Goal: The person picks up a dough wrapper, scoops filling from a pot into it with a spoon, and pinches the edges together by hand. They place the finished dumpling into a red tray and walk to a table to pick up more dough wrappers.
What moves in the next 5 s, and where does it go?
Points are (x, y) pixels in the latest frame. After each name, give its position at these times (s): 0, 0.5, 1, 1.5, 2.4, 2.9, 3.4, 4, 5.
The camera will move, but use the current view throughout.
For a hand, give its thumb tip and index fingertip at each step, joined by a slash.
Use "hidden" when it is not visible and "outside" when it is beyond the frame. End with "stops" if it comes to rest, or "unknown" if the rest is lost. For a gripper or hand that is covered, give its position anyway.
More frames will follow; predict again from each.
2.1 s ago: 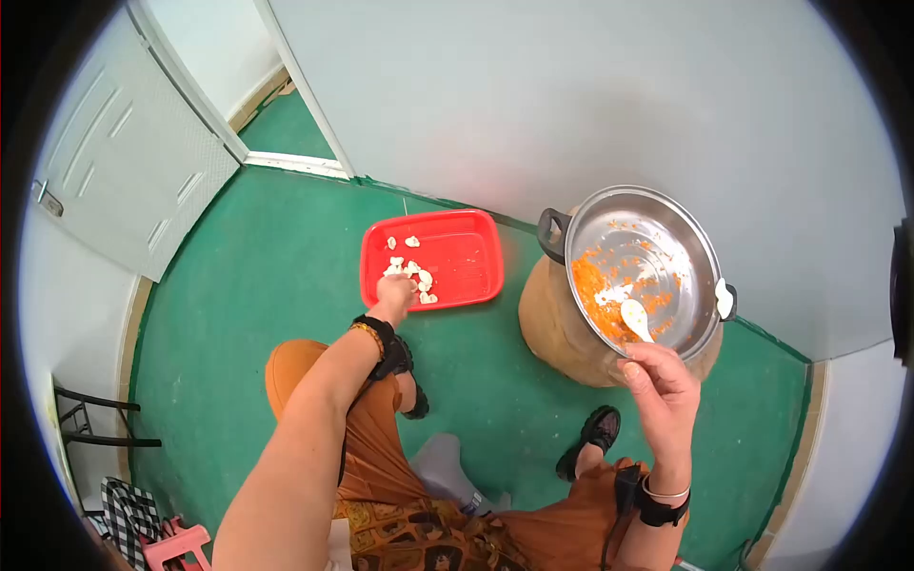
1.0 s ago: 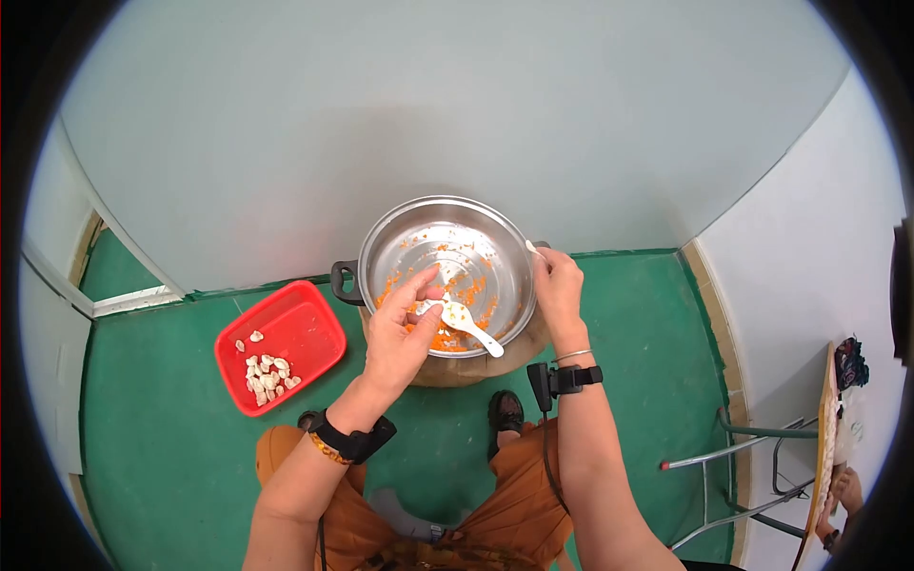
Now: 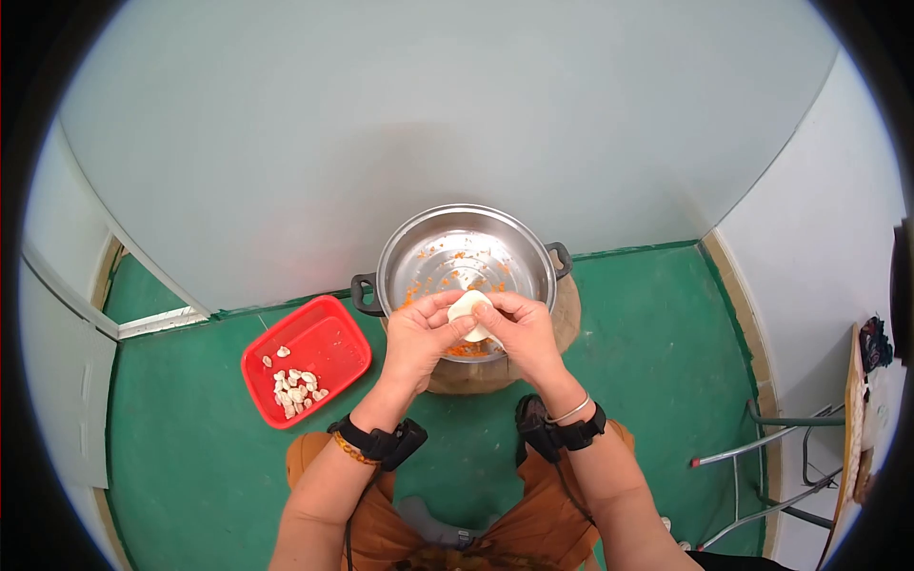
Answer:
round white dough wrapper: (470, 314) (476, 318) (473, 323) (472, 321) (463, 312) (463, 324) (466, 317) (471, 323) (469, 333)
left hand: (472, 319)/(464, 292) (461, 312)/(460, 298) (455, 315)/(460, 300) (456, 309)/(464, 307) (438, 290)/(451, 297) (466, 333)/(456, 300) (468, 340)/(456, 291) (466, 346)/(455, 295) (461, 327)/(468, 315)

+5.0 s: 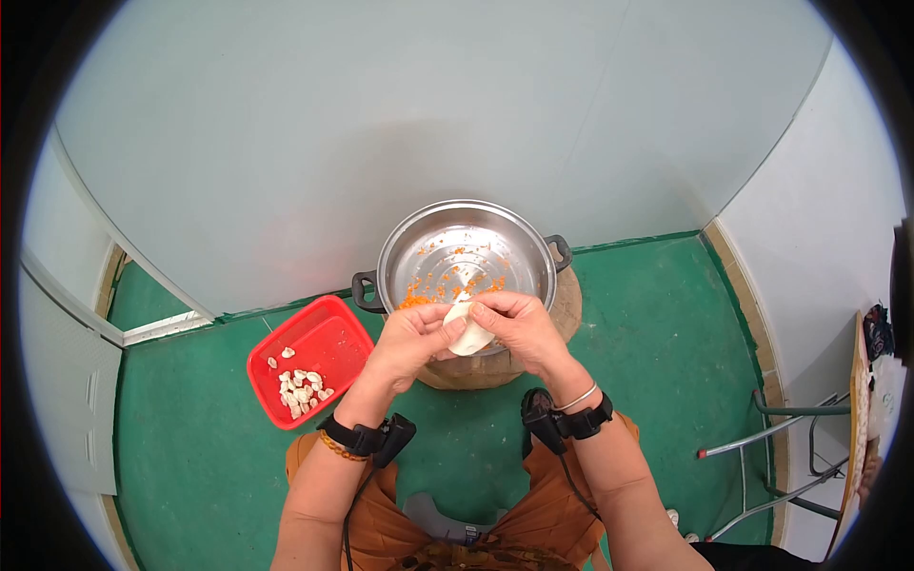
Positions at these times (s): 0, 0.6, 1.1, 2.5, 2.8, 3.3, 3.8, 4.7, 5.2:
round white dough wrapper: (468, 327) (466, 320) (422, 293) (390, 287) stops
white soup spoon: (494, 332) (494, 332) (494, 332) (464, 308) (468, 319) (464, 315) (455, 315) (457, 313) (462, 308)
left hand: (461, 321)/(467, 309) (450, 313)/(453, 307) (419, 287)/(420, 267) (372, 272)/(382, 264) (378, 279)/(387, 269) stops
right hand: (478, 307)/(466, 304) (481, 307)/(472, 296) (489, 318)/(495, 291) (497, 311)/(494, 300) (495, 314)/(491, 306) (478, 301)/(472, 303) (481, 294)/(469, 300) (492, 283)/(478, 293) (501, 279)/(486, 287)

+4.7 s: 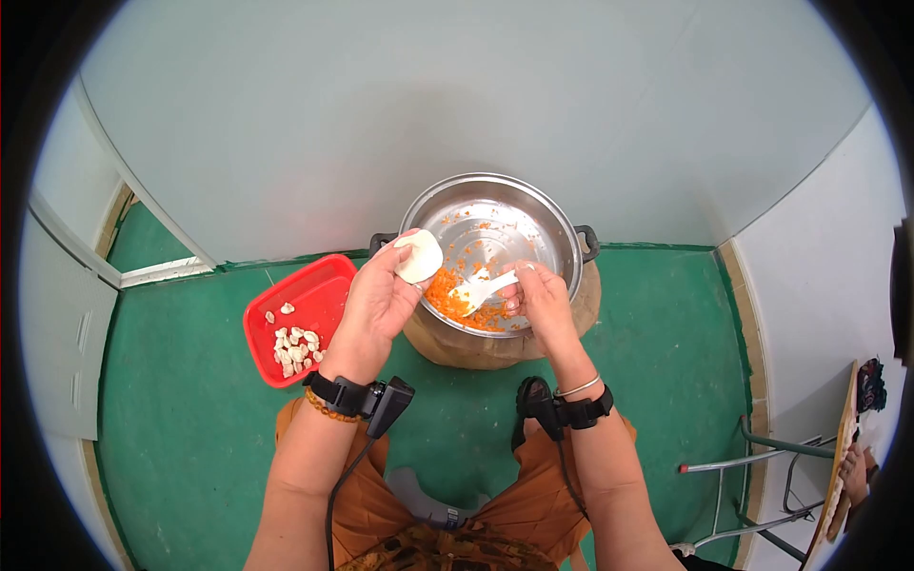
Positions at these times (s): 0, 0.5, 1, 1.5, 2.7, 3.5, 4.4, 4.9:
round white dough wrapper: (418, 256) (417, 256) (446, 273) (456, 273) (442, 262) (455, 277) (472, 299) (470, 307)
white soup spoon: (481, 290) (487, 286) (504, 260) (482, 281) (486, 295) (481, 313) hidden hidden
left hand: (404, 246)/(417, 231) (403, 246)/(416, 231) (428, 257)/(449, 250) (439, 257)/(458, 250) (425, 248)/(443, 241) (443, 259)/(462, 255) (469, 283)/(488, 281) (475, 290)/(493, 290)
right hand: (521, 265)/(504, 272) (531, 262)/(513, 268) (566, 257)/(547, 251) (505, 315)/(503, 298) (505, 323)/(502, 310) (476, 357)/(487, 322) (495, 316)/(491, 300) (491, 321)/(491, 304)

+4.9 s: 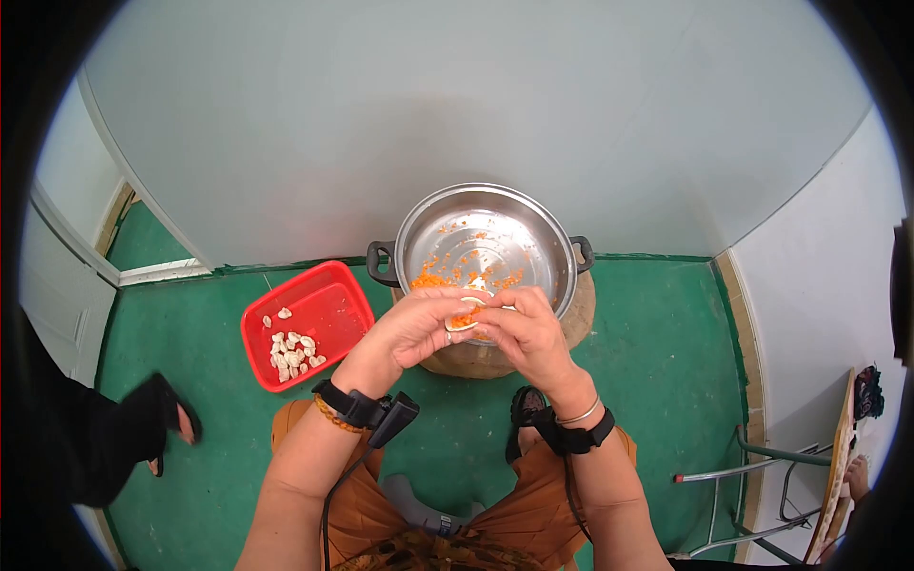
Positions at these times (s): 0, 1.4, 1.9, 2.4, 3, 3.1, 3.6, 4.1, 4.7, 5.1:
round white dough wrapper: (464, 315) (479, 301) (483, 294) (479, 302) (480, 304) (478, 304) (486, 302) (491, 296) (484, 297) (478, 298)
left hand: (469, 298)/(487, 299) (487, 316)/(486, 289) (475, 298)/(480, 283) (471, 301)/(476, 291) (488, 320)/(487, 301) (488, 320)/(485, 296) (479, 307)/(485, 295) (469, 295)/(467, 284) (471, 297)/(472, 282) (485, 306)/(485, 283)
right hand: (484, 329)/(485, 312) (500, 305)/(500, 295) (500, 303)/(500, 293) (496, 307)/(496, 297) (500, 307)/(500, 296) (499, 307)/(498, 297) (496, 307)/(496, 296) (498, 316)/(504, 288) (502, 309)/(504, 299) (504, 307)/(506, 293)

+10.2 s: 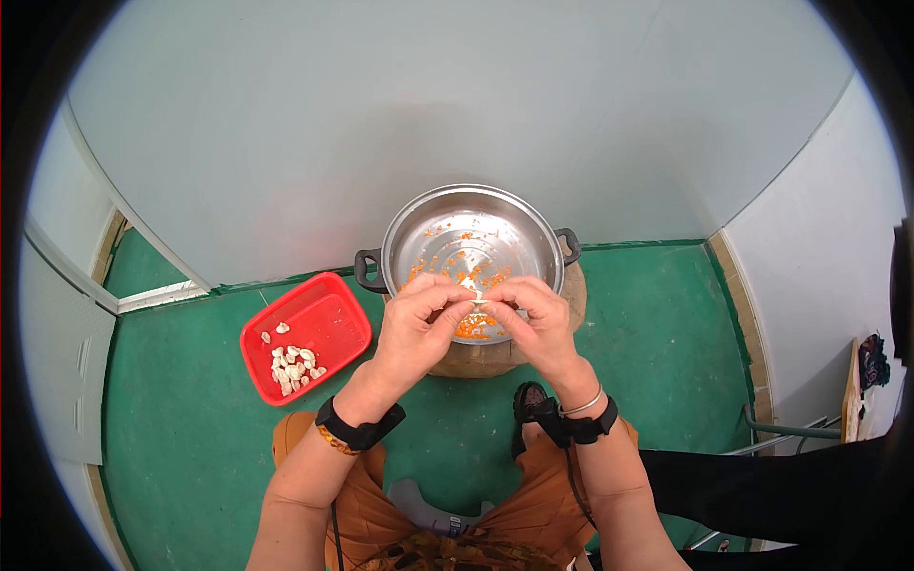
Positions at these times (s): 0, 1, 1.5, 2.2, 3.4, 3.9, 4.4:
round white dough wrapper: (478, 301) (479, 302) (479, 300) (470, 320) (471, 314) (475, 307) (479, 319)
left hand: (468, 305)/(471, 295) (469, 312)/(468, 262) (461, 315)/(471, 265) (463, 322)/(466, 242) (465, 314)/(443, 235) (480, 320)/(458, 257) (490, 331)/(467, 262)
right hand: (491, 305)/(491, 296) (491, 308)/(492, 300) (488, 317)/(485, 295) (481, 322)/(479, 309) (480, 317)/(481, 313) (495, 300)/(487, 289) (485, 309)/(481, 303)

